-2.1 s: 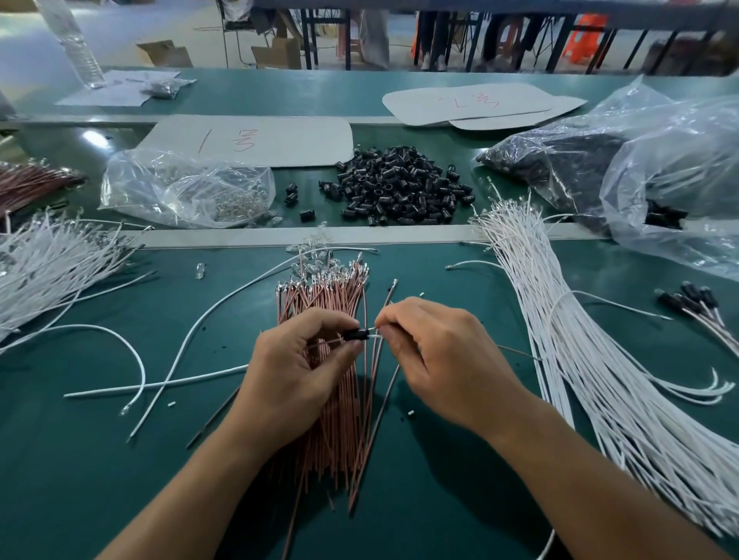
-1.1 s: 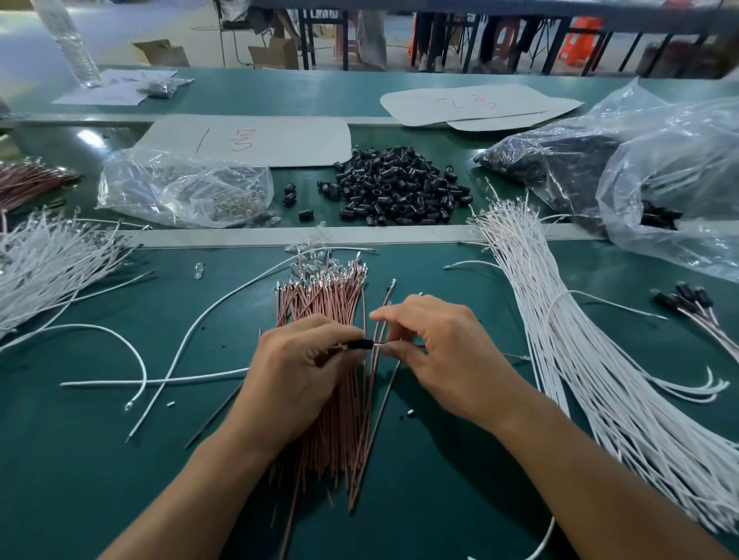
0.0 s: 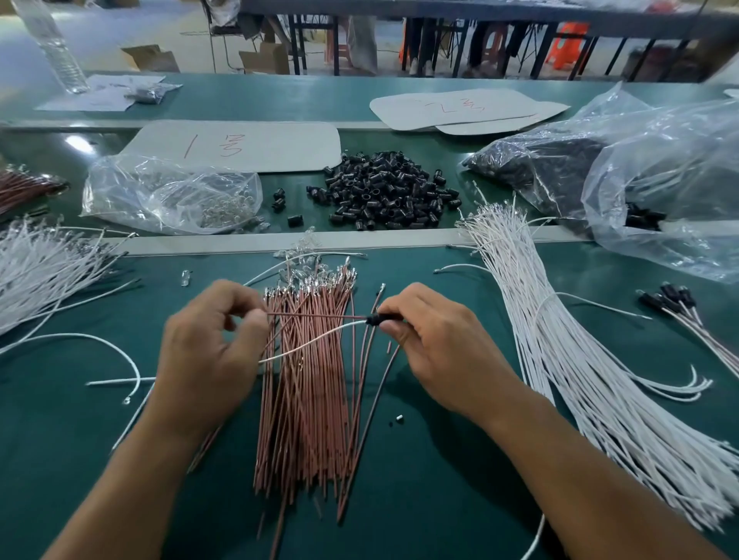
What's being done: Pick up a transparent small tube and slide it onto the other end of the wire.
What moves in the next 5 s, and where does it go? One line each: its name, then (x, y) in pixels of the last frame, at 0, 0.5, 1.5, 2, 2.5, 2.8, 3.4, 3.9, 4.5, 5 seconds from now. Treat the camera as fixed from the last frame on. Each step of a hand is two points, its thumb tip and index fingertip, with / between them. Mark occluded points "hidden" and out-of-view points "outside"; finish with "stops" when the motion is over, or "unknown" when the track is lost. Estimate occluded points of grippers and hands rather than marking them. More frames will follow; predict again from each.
black rubber sleeve: (382, 319) (331, 341) (323, 359) hidden hidden hidden hidden hidden hidden hidden
white wire: (312, 341) (196, 402) (130, 431) (73, 437) (73, 439) (71, 436) (65, 440) (74, 439) (110, 440) (116, 433)
brown wire: (318, 315) (358, 331) (184, 423) (174, 430) (172, 433) (168, 433) (170, 430) (170, 430) (185, 428) (188, 423)
left hand: (258, 312)/(264, 321) (338, 346)/(343, 329) (344, 352)/(349, 350) (346, 338)/(344, 342) (333, 331)/(339, 336) (332, 330)/(338, 335) (330, 330)/(336, 336) (332, 331)/(335, 338) (344, 340)/(348, 341) (352, 342)/(355, 343)
right hand: (385, 317)/(381, 314) (369, 343)/(363, 304) (355, 346)/(355, 336) (301, 267)/(318, 263) (305, 260)/(298, 260) (289, 255)/(269, 257) (292, 261)/(275, 258) (298, 245)/(280, 239) (366, 350)/(357, 333) (370, 344)/(358, 339)

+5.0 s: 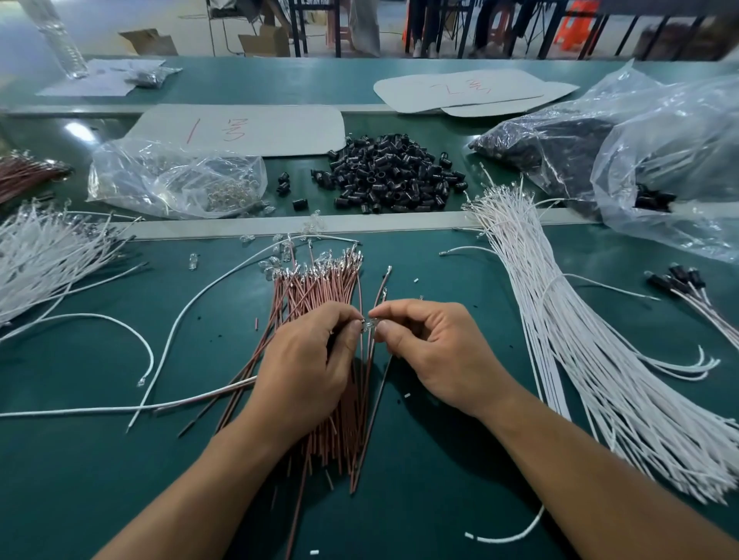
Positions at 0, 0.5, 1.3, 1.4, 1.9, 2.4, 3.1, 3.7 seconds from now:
black rubber sleeve: hidden hidden hidden hidden (352, 341) (347, 353) (341, 365) (367, 329)
white wire: (133, 408) (134, 408) (153, 412) (154, 413) (157, 411) (147, 419) (126, 422) (137, 401)
brown wire: (202, 400) (203, 400) (214, 414) (215, 415) (202, 423) hidden hidden hidden
small transparent tube: (371, 326) (370, 326) (368, 299) (362, 295) (368, 297) (369, 313) (370, 337) (383, 322)
left hand: (360, 322)/(363, 323) (361, 323)/(366, 324) (360, 310)/(365, 313) (357, 309)/(362, 310) (362, 315)/(365, 310) (363, 328)/(366, 326) (366, 352)/(369, 339) (356, 338)/(366, 337)
right hand: (377, 324)/(366, 319) (378, 325)/(366, 321) (365, 317)/(358, 313) (365, 317)/(361, 317) (368, 318)/(367, 321) (364, 333)/(364, 330) (370, 341)/(366, 335) (377, 331)/(373, 317)

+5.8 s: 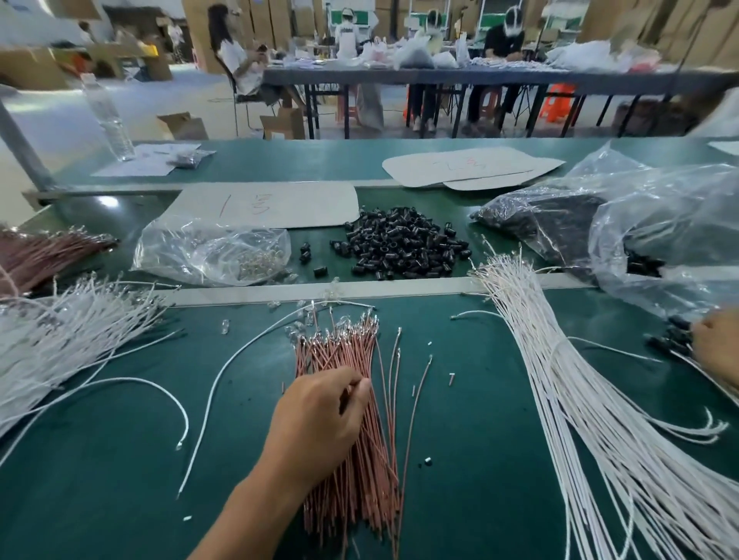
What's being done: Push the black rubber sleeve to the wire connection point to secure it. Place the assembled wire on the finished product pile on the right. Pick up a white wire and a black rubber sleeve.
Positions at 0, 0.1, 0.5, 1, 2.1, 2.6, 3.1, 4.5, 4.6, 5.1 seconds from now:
white wire: hidden hidden hidden (484, 344) (348, 395) (357, 397) (365, 403) (636, 312) (729, 349) (568, 386)
black rubber sleeve: hidden hidden hidden hidden hidden hidden (357, 344) (352, 363) (358, 367) (368, 379)
left hand: (371, 380)/(367, 397) (369, 376)/(365, 395) (370, 374)/(365, 391) (381, 364)/(387, 352) (314, 333)/(339, 333) (349, 347)/(366, 358) (346, 341)/(368, 356) (345, 382)/(360, 358) (350, 384)/(366, 361) (367, 392)/(377, 373)

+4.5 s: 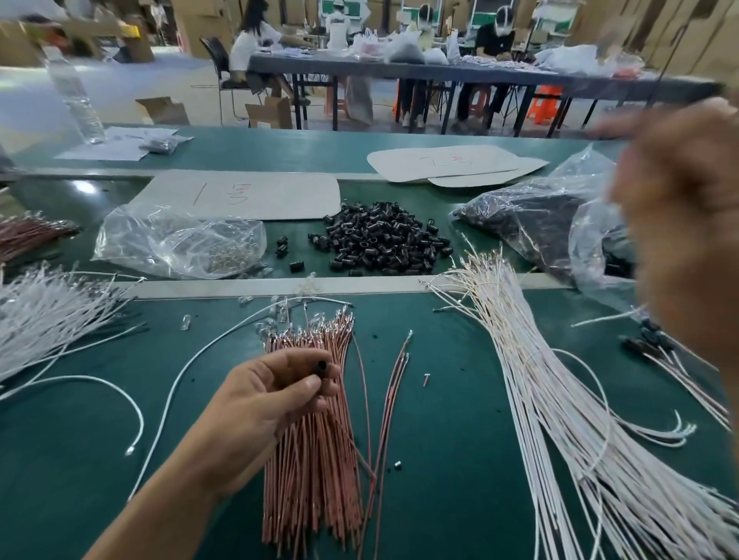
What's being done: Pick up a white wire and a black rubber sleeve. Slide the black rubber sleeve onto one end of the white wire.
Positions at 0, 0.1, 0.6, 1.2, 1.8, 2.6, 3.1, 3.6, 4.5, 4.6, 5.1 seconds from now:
white wire: (610, 318) (702, 358) (542, 391) (535, 396) (517, 406) (383, 335) (468, 300) (483, 344) (510, 426) (510, 424) (505, 420)
black rubber sleeve: (322, 366) (328, 370) (339, 383) (340, 382) hidden hidden hidden hidden (339, 373) stops
left hand: (313, 386)/(331, 361) (318, 389)/(336, 364) (338, 396)/(348, 376) (340, 393)/(352, 371) (337, 379)/(339, 384) (186, 326)/(188, 330) (275, 343)/(279, 334) (322, 367)/(328, 352) (341, 384)/(346, 367) stops
right hand: (559, 206)/(559, 239) (454, 291)/(439, 292) (379, 389)/(366, 384) (380, 384)/(371, 391) (372, 382)/(361, 381) (459, 343)/(455, 345) (662, 262)/(643, 268) (441, 317)/(417, 294) (354, 366)/(353, 345) (357, 365)/(350, 352) (356, 369)/(359, 354)

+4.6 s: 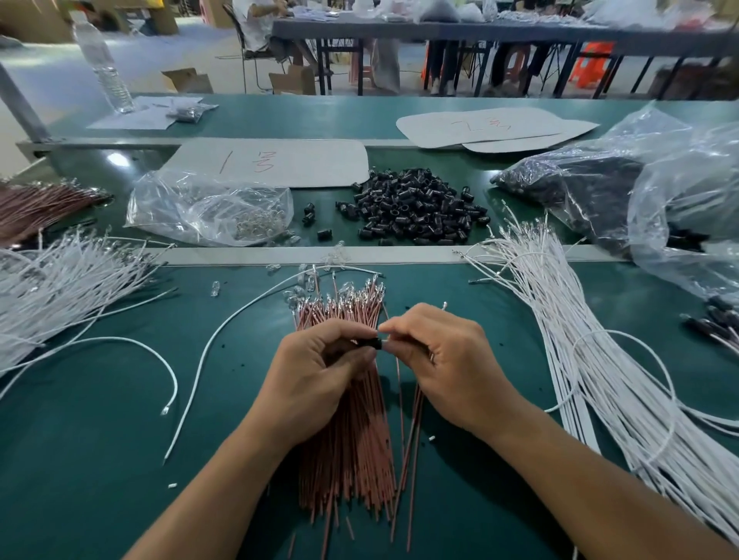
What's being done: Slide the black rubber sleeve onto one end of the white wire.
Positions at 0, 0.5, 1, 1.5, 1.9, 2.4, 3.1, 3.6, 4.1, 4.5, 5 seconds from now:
white wire: (558, 405) (553, 400) (548, 394) (539, 382) (403, 321) (505, 332) (437, 313) (436, 317) (394, 349) (394, 350) (524, 364)
black rubber sleeve: (369, 343) (372, 347) (382, 344) (369, 334) (352, 317) (364, 353) (331, 326) (337, 327) (355, 338) (354, 337) (374, 353)
brown wire: hidden hidden hidden hidden hidden hidden hidden (538, 290) (387, 334) (385, 341) (350, 356)
left hand: (371, 355)/(380, 335) (371, 356)/(379, 339) (372, 352)/(375, 339) (364, 340)/(361, 328) (338, 323)/(341, 319) (357, 350)/(355, 322) (334, 334)/(343, 310) (338, 340)/(351, 326) (356, 346)/(360, 334) (354, 348)/(361, 335) (371, 365)/(378, 347)
right hand: (389, 337)/(382, 323) (388, 341)/(391, 325) (399, 328)/(406, 329) (399, 342)/(390, 328) (426, 320)/(422, 323) (405, 337)/(396, 335) (399, 410)/(381, 414) (669, 179)/(612, 184) (403, 338)/(392, 332) (407, 343)/(398, 344) (389, 348)/(390, 352)

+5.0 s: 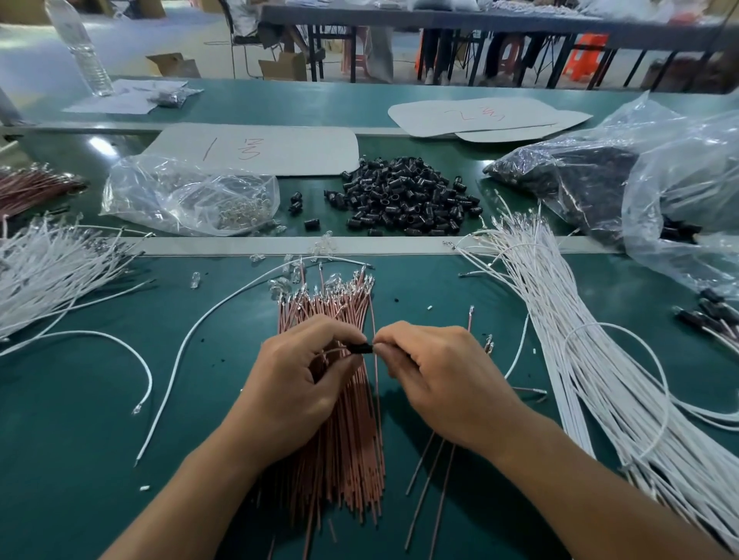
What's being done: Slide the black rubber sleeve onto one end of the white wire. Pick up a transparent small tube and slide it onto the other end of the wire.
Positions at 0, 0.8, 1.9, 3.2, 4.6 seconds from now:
white wire: (516, 358) (343, 333) (378, 314) (123, 467) (67, 478)
black rubber sleeve: (360, 348) (394, 325) (303, 326) (357, 371) hidden
brown wire: (335, 350) (343, 321) (347, 309) (215, 427) (192, 415)
left hand: (358, 360)/(365, 341) (307, 327)/(307, 333) (312, 338)/(320, 324) (383, 371)/(381, 355) (356, 345)/(364, 343)
right hand: (377, 342)/(378, 346) (402, 327)/(396, 320) (430, 326)/(429, 295) (377, 361)/(378, 355) (265, 283)/(270, 267)

